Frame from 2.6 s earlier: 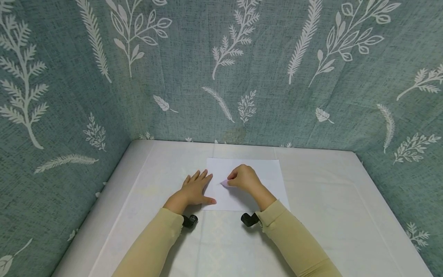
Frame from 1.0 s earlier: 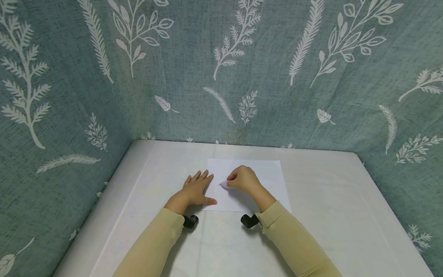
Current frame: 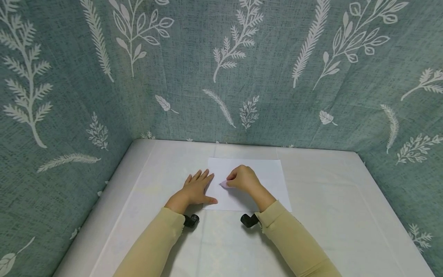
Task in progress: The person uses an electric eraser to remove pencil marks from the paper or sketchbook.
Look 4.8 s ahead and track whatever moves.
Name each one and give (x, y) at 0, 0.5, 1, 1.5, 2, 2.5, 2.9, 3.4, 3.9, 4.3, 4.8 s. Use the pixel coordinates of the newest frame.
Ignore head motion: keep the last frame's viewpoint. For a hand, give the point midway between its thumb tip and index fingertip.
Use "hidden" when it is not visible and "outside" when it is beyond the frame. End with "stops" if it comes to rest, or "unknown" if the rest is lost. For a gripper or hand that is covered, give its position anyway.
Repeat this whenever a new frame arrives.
light purple electric eraser: (225, 184) (225, 186) (224, 185) (224, 186) (223, 186) (225, 184) (224, 185) (225, 184) (230, 186) (247, 183) (274, 182)
right hand: (221, 181) (221, 183) (221, 183) (220, 184) (220, 184) (220, 183) (219, 183) (220, 183) (227, 184) (244, 183) (271, 182)

